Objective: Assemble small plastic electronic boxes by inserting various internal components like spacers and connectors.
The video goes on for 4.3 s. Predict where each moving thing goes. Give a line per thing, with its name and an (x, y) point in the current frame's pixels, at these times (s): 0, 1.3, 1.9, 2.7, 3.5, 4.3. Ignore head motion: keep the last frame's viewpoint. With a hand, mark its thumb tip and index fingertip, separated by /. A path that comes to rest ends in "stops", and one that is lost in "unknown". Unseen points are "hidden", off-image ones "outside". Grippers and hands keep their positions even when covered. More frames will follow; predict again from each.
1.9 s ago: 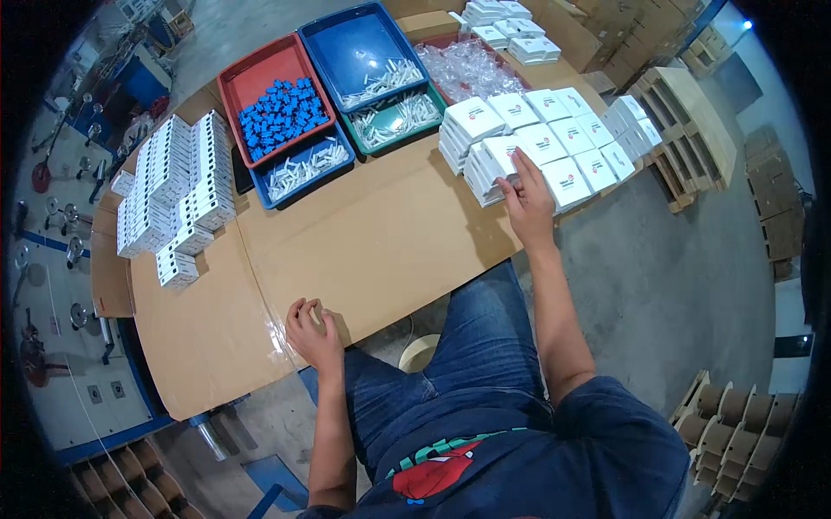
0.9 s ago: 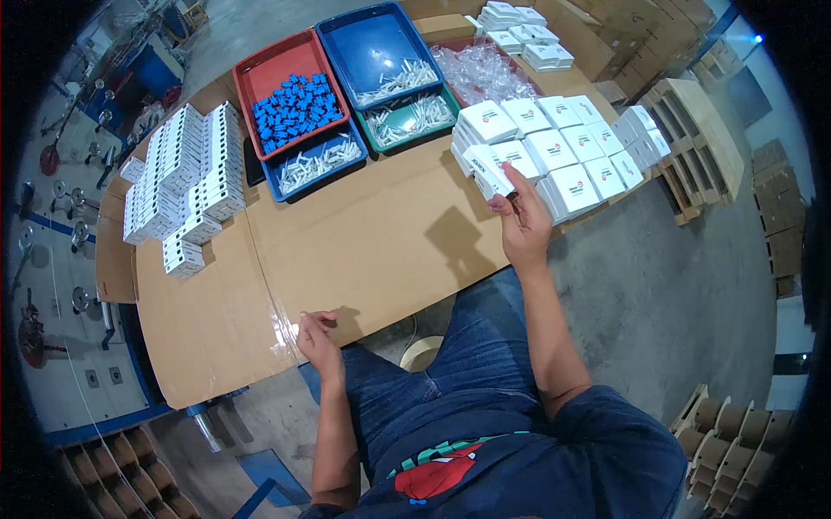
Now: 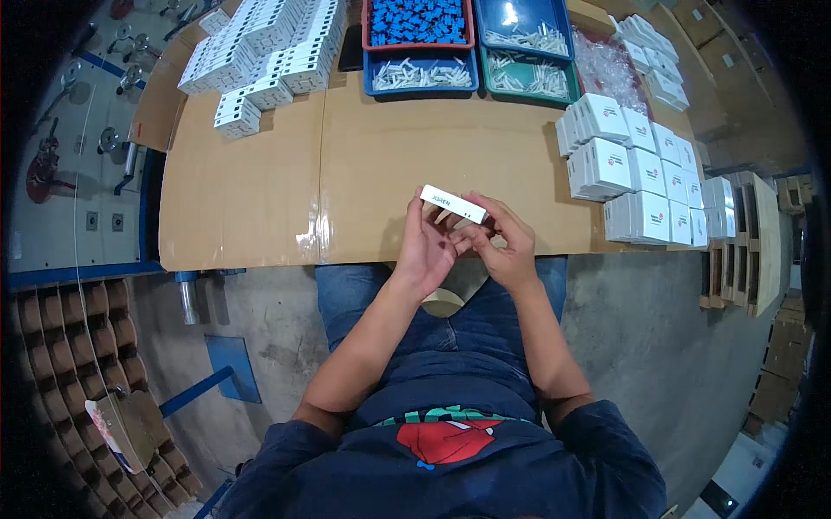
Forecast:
small white plastic electronics box with logo: (453, 205) (449, 219) (457, 227) (443, 234) (431, 237) (439, 236)
left hand: (418, 189)/(458, 198) (462, 231)/(427, 182) (482, 259)/(428, 188) (415, 205)/(452, 216) (419, 218)/(467, 224) (412, 213)/(453, 216)
right hand: (469, 227)/(471, 197) (483, 236)/(480, 209) (495, 223)/(481, 210) (448, 253)/(448, 223) (502, 217)/(465, 209) (449, 249)/(443, 208)

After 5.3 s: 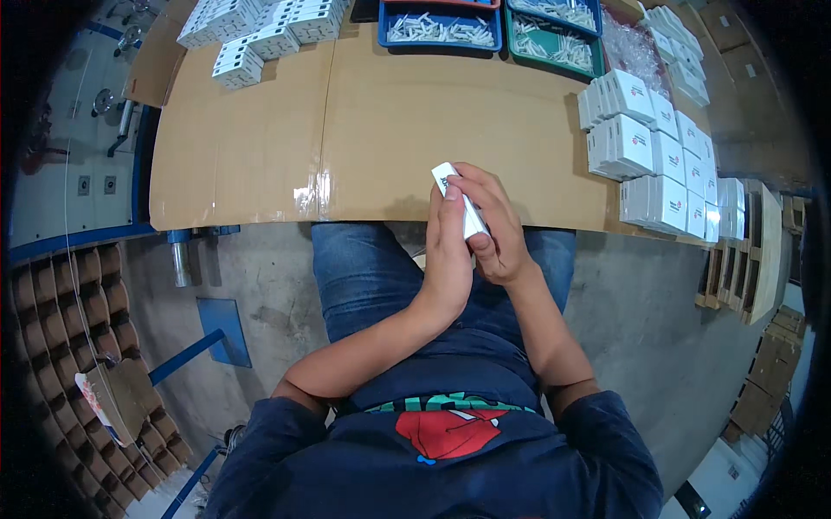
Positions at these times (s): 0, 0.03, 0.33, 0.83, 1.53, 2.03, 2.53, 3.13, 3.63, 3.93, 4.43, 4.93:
small white plastic electronics box with logo: (460, 202) (460, 202) (462, 204) (463, 192) (459, 204) (455, 205) (454, 202) (456, 202) (449, 198) (449, 200) (449, 202) (443, 206)
left hand: (443, 189)/(467, 180) (445, 190)/(468, 180) (446, 193)/(469, 182) (456, 191)/(451, 168) (443, 182)/(473, 178) (444, 187)/(471, 182) (438, 184)/(467, 182) (422, 172)/(450, 166) (439, 180)/(455, 170) (440, 182)/(459, 171) (436, 182)/(457, 174) (404, 164)/(461, 179)
right hand: (473, 241)/(453, 176) (474, 241)/(454, 176) (481, 239)/(457, 181) (461, 220)/(464, 150) (454, 246)/(451, 172) (461, 243)/(450, 179) (466, 237)/(448, 169) (453, 236)/(453, 169) (447, 226)/(443, 174) (459, 224)/(446, 177) (465, 220)/(444, 179) (454, 252)/(452, 174)

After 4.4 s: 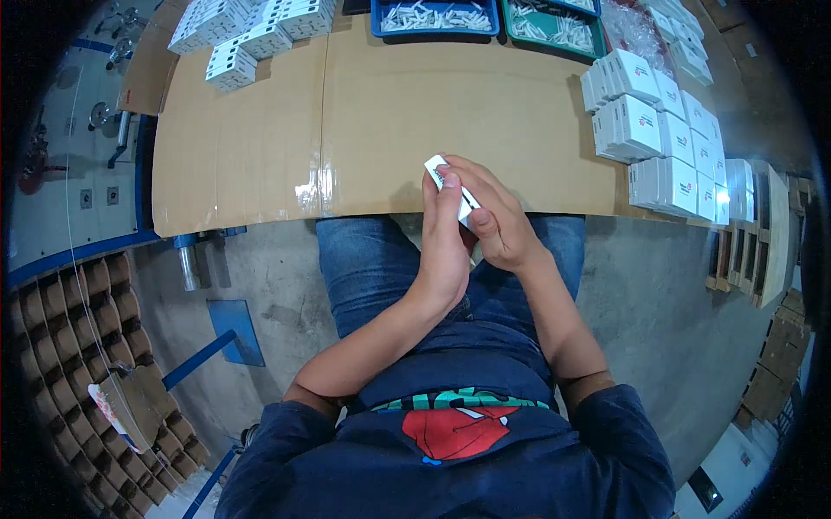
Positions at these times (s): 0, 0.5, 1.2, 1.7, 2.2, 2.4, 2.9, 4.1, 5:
left hand: (440, 173)/(460, 163) (405, 156)/(465, 168) (426, 166)/(466, 167) (431, 167)/(474, 173) (391, 158)/(457, 163) (383, 161)/(453, 156) (396, 158)/(467, 163) (389, 160)/(462, 167) (438, 171)/(426, 152)
right hand: (471, 210)/(448, 169) (461, 243)/(456, 163) (463, 225)/(458, 157) (473, 221)/(453, 166) (460, 226)/(452, 171) (456, 219)/(455, 168) (460, 215)/(455, 165) (467, 214)/(447, 177) (469, 207)/(451, 173)

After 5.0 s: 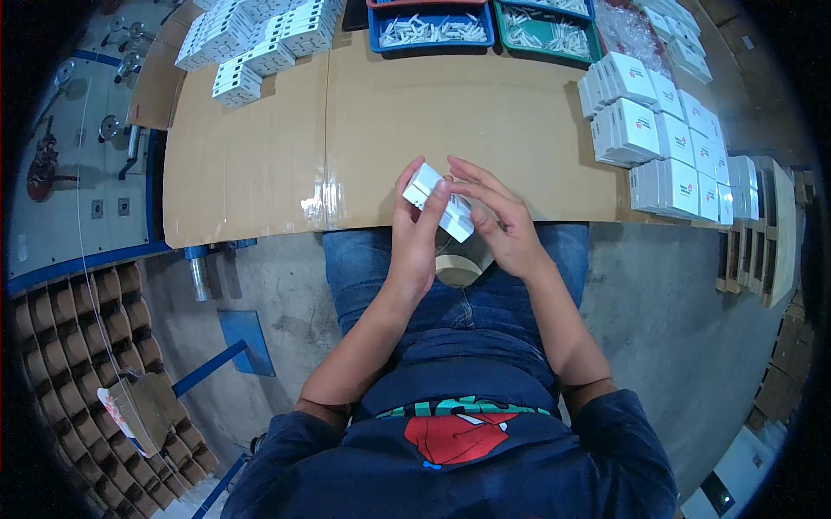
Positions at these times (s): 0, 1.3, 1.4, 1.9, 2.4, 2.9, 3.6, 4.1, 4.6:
small white plastic electronics box with logo: (439, 202) (456, 199) (456, 200) (456, 204) (454, 207) (448, 201) (465, 209) (461, 206) (441, 198)
left hand: (435, 183)/(426, 165) (444, 185)/(476, 183) (442, 189)/(475, 184) (440, 198)/(470, 191) (437, 196)/(470, 190) (426, 179)/(461, 183) (447, 191)/(478, 192) (431, 178)/(475, 187) (410, 175)/(456, 177)
right hand: (466, 217)/(448, 184) (458, 226)/(447, 177) (458, 228)/(446, 180) (463, 230)/(445, 189) (468, 227)/(446, 181) (453, 253)/(455, 162) (463, 260)/(464, 165) (487, 250)/(462, 162) (494, 180)/(479, 181)

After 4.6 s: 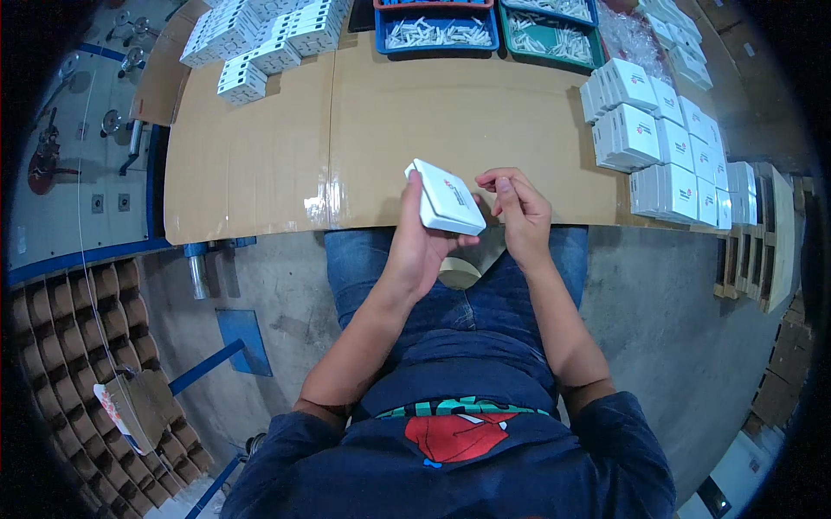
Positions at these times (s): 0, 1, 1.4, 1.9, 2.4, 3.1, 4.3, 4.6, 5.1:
small white plastic electronics box with logo: (445, 199) (456, 198) (457, 200) (462, 201) (461, 199) (451, 214) (439, 218) (439, 212) (441, 196)
left hand: (415, 175)/(459, 179) (462, 201)/(443, 152) (468, 201)/(445, 154) (470, 198)/(450, 157) (467, 195)/(443, 156) (424, 180)/(467, 184) (427, 190)/(453, 187) (424, 185)/(458, 184) (387, 175)/(433, 161)
right hand: (497, 182)/(482, 183) (457, 223)/(454, 167) (470, 210)/(457, 169) (479, 203)/(461, 172) (471, 207)/(459, 169) (432, 246)/(445, 169) (458, 233)/(429, 202) (450, 239)/(434, 197) (453, 238)/(448, 181)

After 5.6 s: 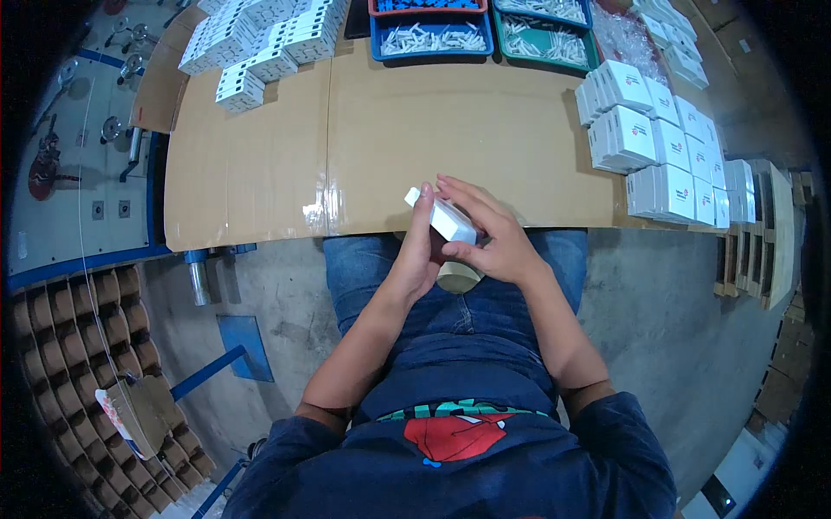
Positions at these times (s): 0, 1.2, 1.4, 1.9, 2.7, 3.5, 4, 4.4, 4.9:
left hand: (422, 184)/(463, 190) (435, 199)/(466, 193) (436, 202)/(468, 198) (437, 204)/(470, 199) (435, 205)/(468, 200) (434, 195)/(472, 197) (406, 184)/(465, 192) (408, 187)/(466, 195) (409, 195)/(473, 205)
right hand: (441, 253)/(443, 185) (459, 240)/(442, 189) (460, 240)/(447, 193) (468, 235)/(447, 196) (466, 233)/(446, 197) (473, 220)/(442, 185) (497, 183)/(483, 192) (497, 185)/(478, 196) (479, 215)/(458, 194)

